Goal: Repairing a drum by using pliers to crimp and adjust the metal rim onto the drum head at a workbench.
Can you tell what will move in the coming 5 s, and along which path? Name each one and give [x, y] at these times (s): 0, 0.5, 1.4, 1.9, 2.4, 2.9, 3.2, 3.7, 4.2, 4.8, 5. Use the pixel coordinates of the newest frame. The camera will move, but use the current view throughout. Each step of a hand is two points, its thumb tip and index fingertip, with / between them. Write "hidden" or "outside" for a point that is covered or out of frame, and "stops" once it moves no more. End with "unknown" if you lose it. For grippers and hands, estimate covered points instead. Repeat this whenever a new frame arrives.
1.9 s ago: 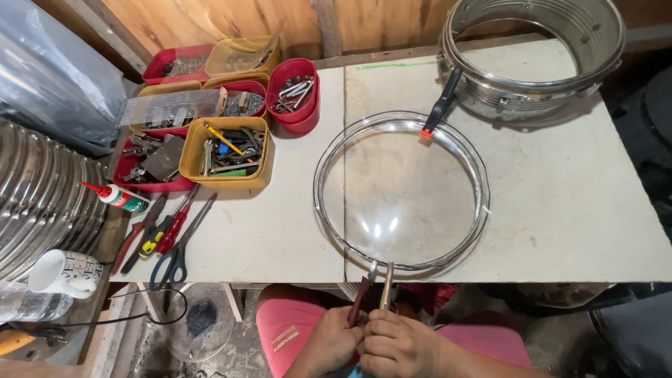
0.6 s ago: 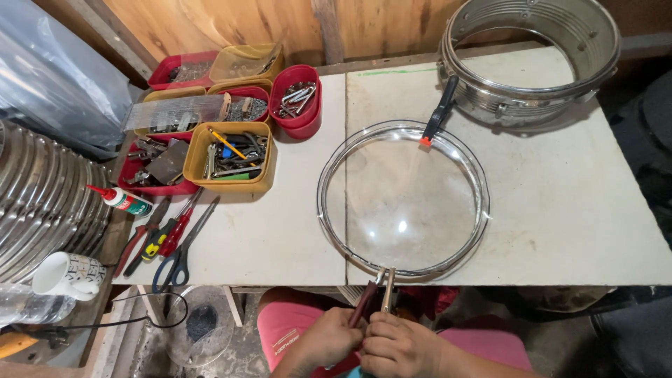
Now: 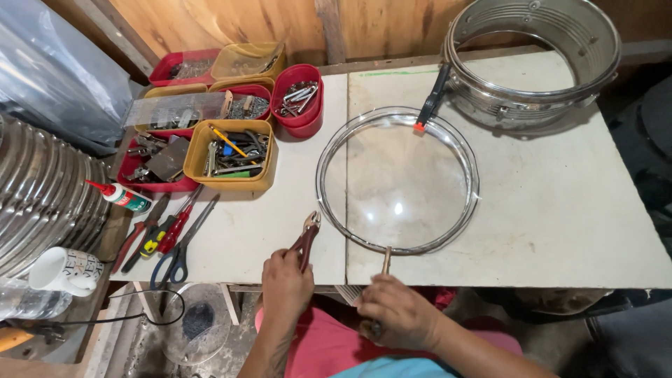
silver locking pliers: [384, 273] [379, 258] [362, 275] [404, 258] [460, 230] [452, 233] [455, 233] [422, 266] [392, 280] [379, 262] [380, 261]
left hand: [308, 266]/[296, 253] [361, 305]/[351, 305] [338, 300]/[347, 309] [368, 289]/[377, 306] [380, 258]/[399, 282] [386, 258]/[394, 276] [393, 268]/[392, 267] [406, 289]/[413, 284] [385, 274]/[406, 276] [382, 262]/[387, 260] [384, 262]/[386, 262]
right hand: [358, 325]/[358, 308] [349, 316]/[354, 292] [384, 300]/[381, 269] [399, 272]/[394, 273] [455, 240]/[446, 244] [448, 242]/[440, 249] [449, 243]/[441, 250] [422, 275]/[421, 289] [425, 281]/[424, 278] [444, 228]/[448, 252] [443, 232]/[443, 247]

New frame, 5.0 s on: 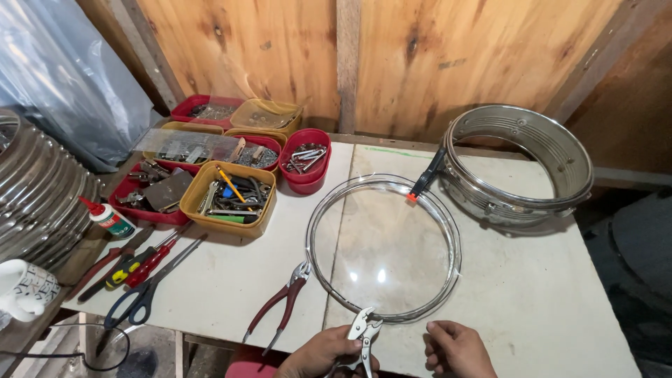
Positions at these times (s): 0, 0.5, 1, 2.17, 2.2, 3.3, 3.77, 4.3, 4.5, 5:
silver locking pliers: [361, 340] [363, 337] [363, 337] [362, 340] [362, 340] [364, 339] [364, 338] [340, 288] [337, 278] [342, 282]
left hand: [365, 342]/[366, 342] [364, 341]/[368, 343] [364, 342]/[365, 345] [363, 343]/[368, 341] [363, 342]/[368, 340] [366, 341]/[366, 343] [364, 341]/[370, 339] [343, 285]/[346, 283] [335, 267]/[351, 275] [338, 266]/[352, 271]
right hand: [427, 320]/[426, 336] [428, 324]/[425, 331] [428, 324]/[425, 330] [428, 327]/[424, 333] [428, 327]/[424, 334] [452, 326]/[453, 320] unknown

